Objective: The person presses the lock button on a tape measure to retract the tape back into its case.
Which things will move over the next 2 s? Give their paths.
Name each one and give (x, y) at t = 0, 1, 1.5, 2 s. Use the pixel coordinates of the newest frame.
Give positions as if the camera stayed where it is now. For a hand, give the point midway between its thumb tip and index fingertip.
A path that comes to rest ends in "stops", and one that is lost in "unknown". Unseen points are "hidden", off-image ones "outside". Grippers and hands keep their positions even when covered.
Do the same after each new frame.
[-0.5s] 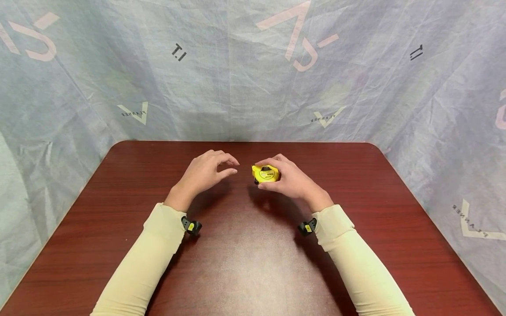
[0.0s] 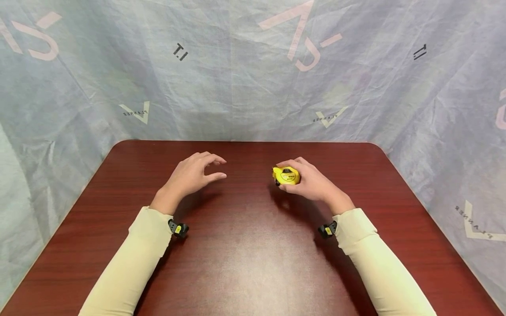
yellow tape measure: (286, 176) (337, 189) (347, 194) (348, 195)
left hand: (226, 170) (190, 174) unknown
right hand: (280, 178) (333, 191) (343, 194) (344, 196)

